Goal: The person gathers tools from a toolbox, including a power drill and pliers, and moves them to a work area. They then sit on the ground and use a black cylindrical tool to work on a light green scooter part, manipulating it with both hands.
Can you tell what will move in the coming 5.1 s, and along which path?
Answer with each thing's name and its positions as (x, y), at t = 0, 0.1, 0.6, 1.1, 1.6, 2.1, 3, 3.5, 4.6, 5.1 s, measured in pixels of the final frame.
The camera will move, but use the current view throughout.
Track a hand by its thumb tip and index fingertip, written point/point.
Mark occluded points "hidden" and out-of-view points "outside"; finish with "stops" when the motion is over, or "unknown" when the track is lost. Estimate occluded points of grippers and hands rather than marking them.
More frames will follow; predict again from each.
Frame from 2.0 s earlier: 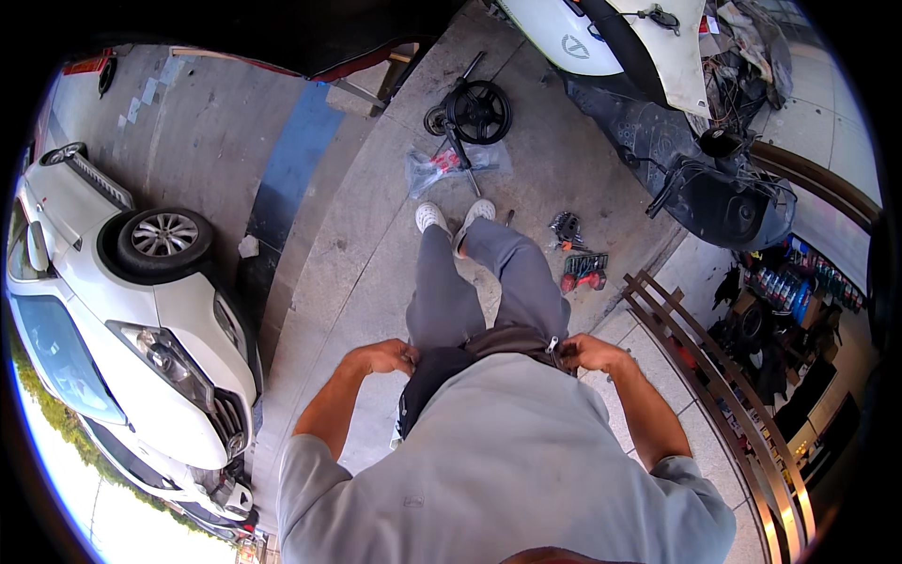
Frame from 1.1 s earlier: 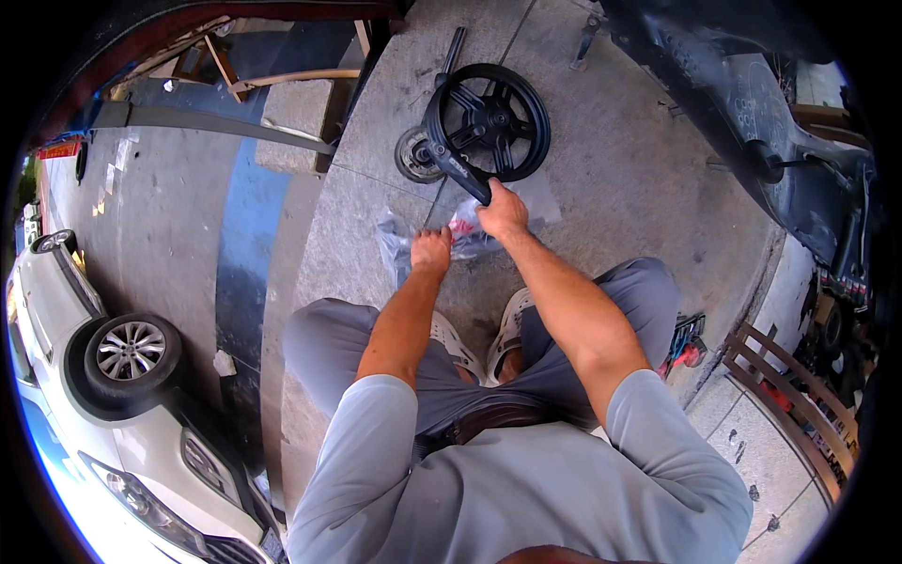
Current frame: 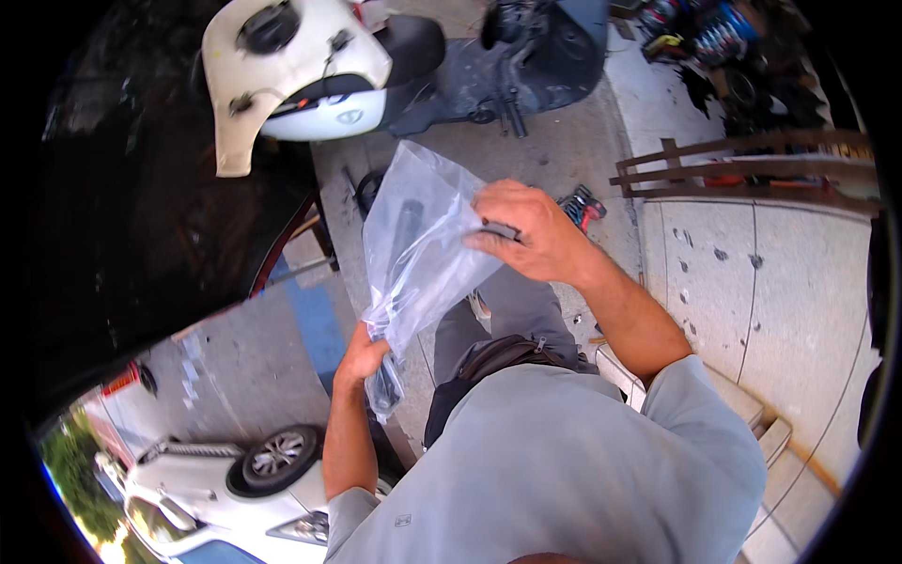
clear plastic bag with red print: (416, 254) (472, 253) (701, 130) (736, 11) outside outside outside outside outside outside
black steering stem tube with yoke: (397, 282) (415, 319) (667, 131) (713, 4) outside outside hidden hidden hidden hidden
left hand: (397, 336)/(397, 304) (412, 326)/(415, 299) (623, 155)/(629, 151) (652, 8)/(657, 18) outside outside outside (384, 4)/(396, 7) outside outside
right hand: (479, 252)/(474, 220) (555, 299)/(539, 275) (715, 108)/(692, 93) outside unknown

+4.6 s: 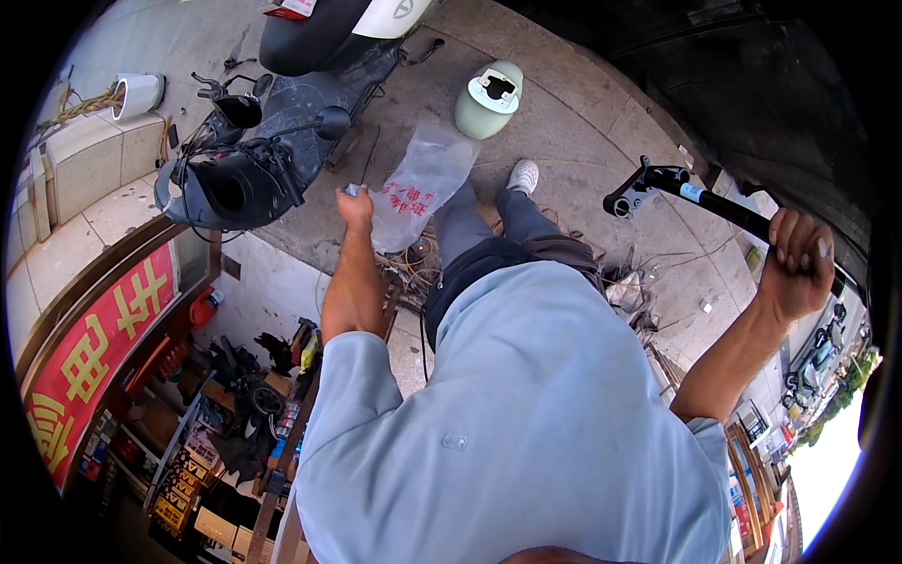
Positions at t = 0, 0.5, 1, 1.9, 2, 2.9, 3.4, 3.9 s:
clear plastic bag with red print: (420, 186) (379, 153) (387, 163) (370, 203) (354, 208) (159, 223) (261, 187) (333, 226)
black steering stem tube with yoke: (726, 210) (703, 195) (668, 177) (641, 162) (644, 162) (734, 185) (703, 182) (672, 170)
left hand: (365, 185)/(344, 186) (342, 186)/(327, 182) (358, 217)/(359, 202) (346, 261)/(353, 247) (325, 270)/(332, 254) (114, 509)/(104, 499) (172, 345)/(184, 336) (278, 308)/(281, 298)
right hand: (821, 247)/(809, 266) (795, 213)/(787, 236) (751, 177)/(750, 201) (692, 165)/(692, 178) (694, 165)/(692, 170) (781, 176)/(769, 170) (758, 165)/(745, 163) (734, 157)/(721, 161)

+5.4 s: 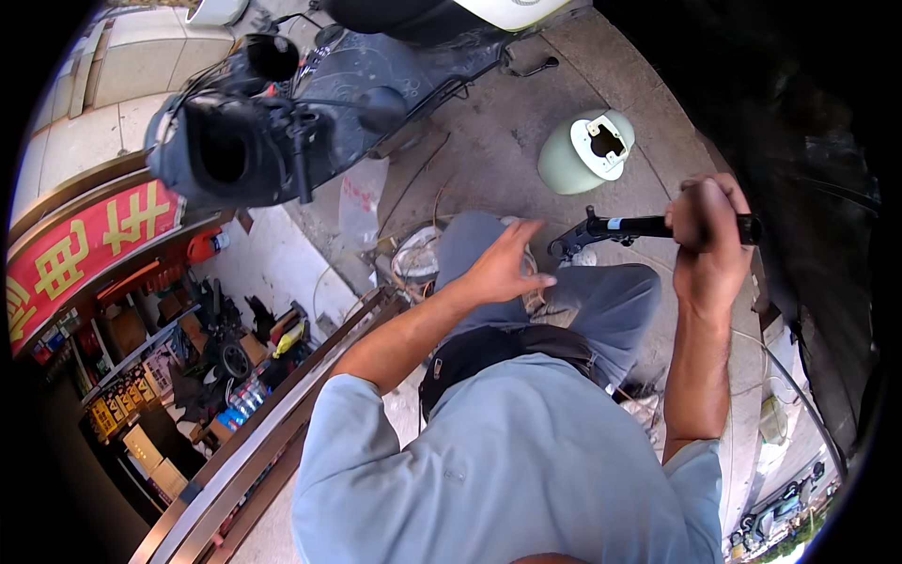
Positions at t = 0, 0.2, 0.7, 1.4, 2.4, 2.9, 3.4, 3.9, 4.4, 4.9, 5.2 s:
black steering stem tube with yoke: (648, 227) (596, 168) (480, 148) (490, 142) (595, 94) (589, 101) (599, 112) (594, 120) (588, 136) (575, 145) (572, 147)
small light green fender piece: (615, 130) (613, 130) (610, 130) (603, 123) (669, 144) (658, 141) (652, 181) (630, 207) (596, 229) (584, 223) (586, 226)
left hand: (542, 292)/(541, 255) (576, 210)/(577, 183) (505, 152)/(494, 165) (520, 146)/(507, 157) (608, 88)/(600, 94) (604, 101)/(599, 108) (614, 124)/(606, 126) (610, 136)/(597, 138) (610, 152)/(596, 152) (603, 161)/(591, 160) (601, 162)/(588, 160)
right hand: (717, 190)/(701, 188) (589, 140)/(580, 140) (571, 166)/(588, 141) (607, 143)/(614, 139) (673, 164)/(677, 163) (662, 163)/(665, 163) (656, 205)/(658, 199) (630, 231)/(631, 226) (616, 229)/(615, 220) (598, 203)/(595, 174) (594, 204)/(590, 175)

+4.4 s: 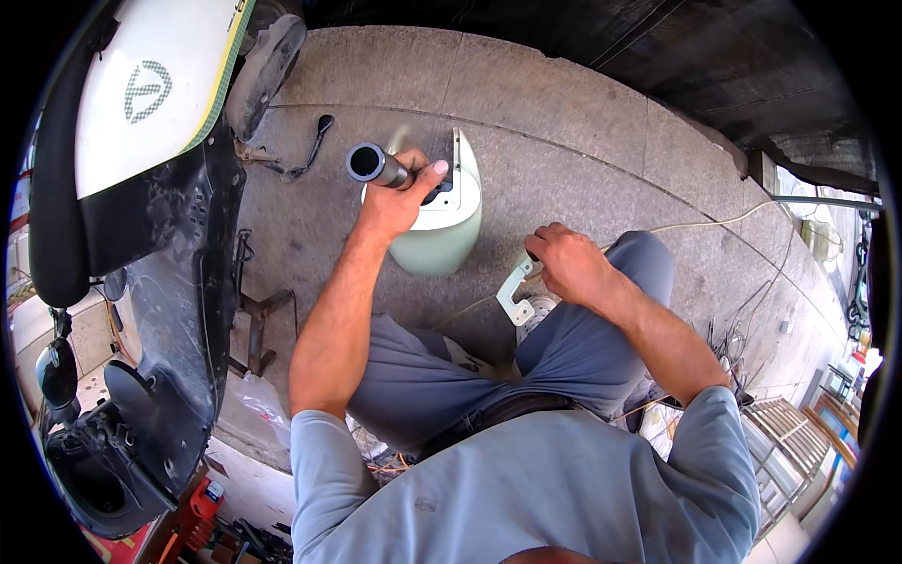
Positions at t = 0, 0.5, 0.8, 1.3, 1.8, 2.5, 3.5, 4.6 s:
black steering stem tube with yoke: (392, 172) (376, 209) (366, 220) (367, 228) (425, 233) (475, 238) (460, 243) (470, 253)
small light green fender piece: (521, 286) (499, 291) (506, 292) (502, 271) (570, 95) (424, 138) (415, 139) (395, 165)
left hand: (443, 165)/(427, 184) (437, 191)/(423, 205) (431, 199)/(415, 212) (431, 202)/(416, 216) (450, 204)/(430, 219) (489, 222)/(463, 231) (469, 223)/(446, 233) (476, 229)/(453, 234)
right hand: (551, 263)/(538, 252) (496, 250)/(460, 212) (493, 254)/(456, 218) (525, 231)/(484, 199) (604, 147)/(596, 112) (478, 137)/(470, 137) (463, 144)/(456, 142) (449, 169)/(442, 167)

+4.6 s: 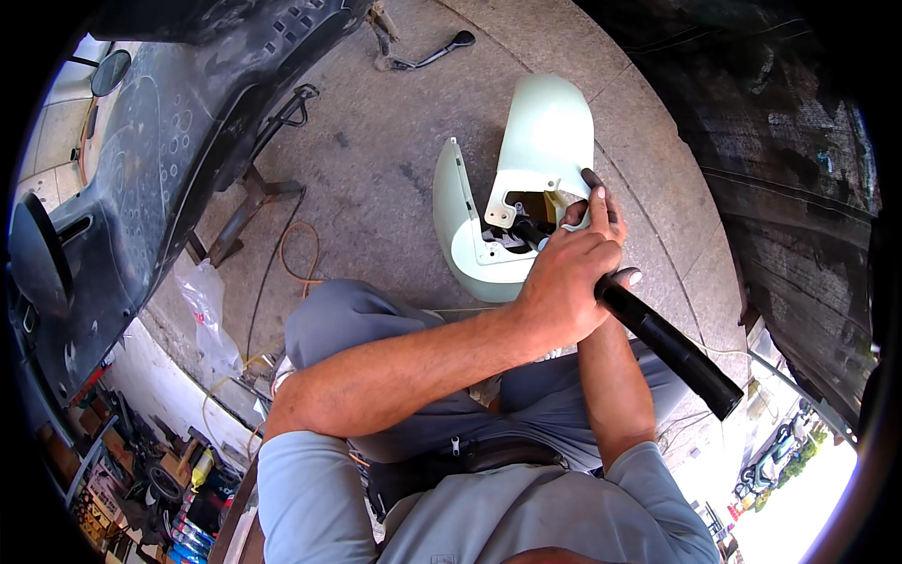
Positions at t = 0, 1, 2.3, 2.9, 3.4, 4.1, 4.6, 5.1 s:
black steering stem tube with yoke: (613, 296) (608, 301) (518, 312) (525, 292) (529, 303) (564, 325) (590, 322) (590, 322)
small light green fender piece: (544, 141) (549, 142) (558, 144) (566, 147) (526, 152) (509, 196) (473, 193) (488, 201)
left hand: (631, 279)/(610, 269) (628, 284)/(602, 277) (586, 275)/(561, 280) (581, 264)/(553, 273) (587, 274)/(561, 281) (599, 291)/(568, 294) (617, 303)/(582, 303) (613, 304)/(579, 304)
right hand: (600, 188)/(584, 178) (599, 189)/(584, 178) (590, 183)/(572, 169) (586, 185)/(569, 170) (563, 189)/(550, 173) (542, 225)/(543, 204) (552, 225)/(551, 206) (547, 230)/(543, 211)

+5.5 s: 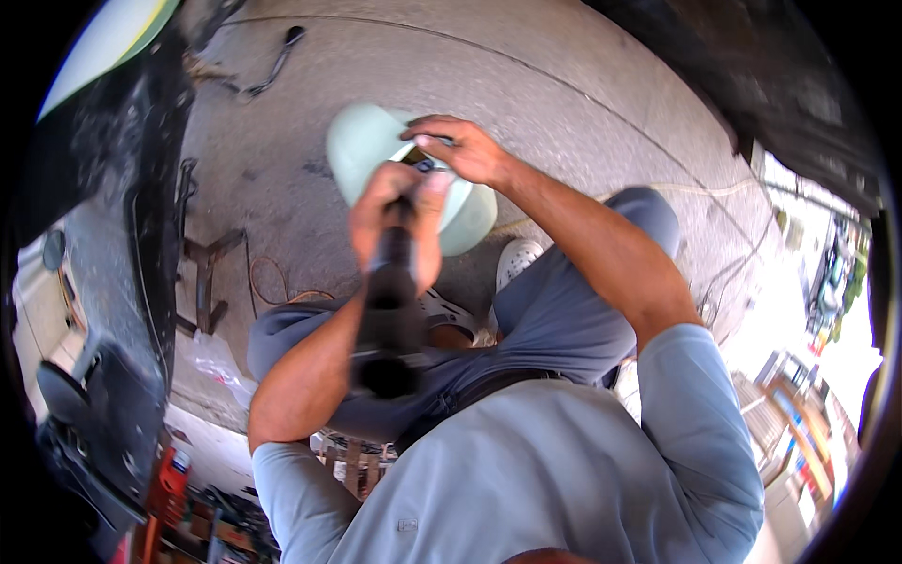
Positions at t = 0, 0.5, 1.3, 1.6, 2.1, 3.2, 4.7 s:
black steering stem tube with yoke: (395, 254) (357, 242) (386, 252) (394, 259) (390, 253) (377, 256) (388, 269)
left hand: (440, 179)/(427, 198) (414, 176)/(403, 200) (431, 207)/(402, 225) (440, 223)/(410, 232) (423, 214)/(401, 229) (408, 209)/(392, 228) (428, 214)/(406, 234)
right hand: (418, 144)/(405, 138) (411, 152)/(400, 144) (406, 157)/(399, 151) (409, 166)/(396, 150) (405, 164)/(397, 145) (408, 173)/(391, 154) (405, 165)/(390, 154)

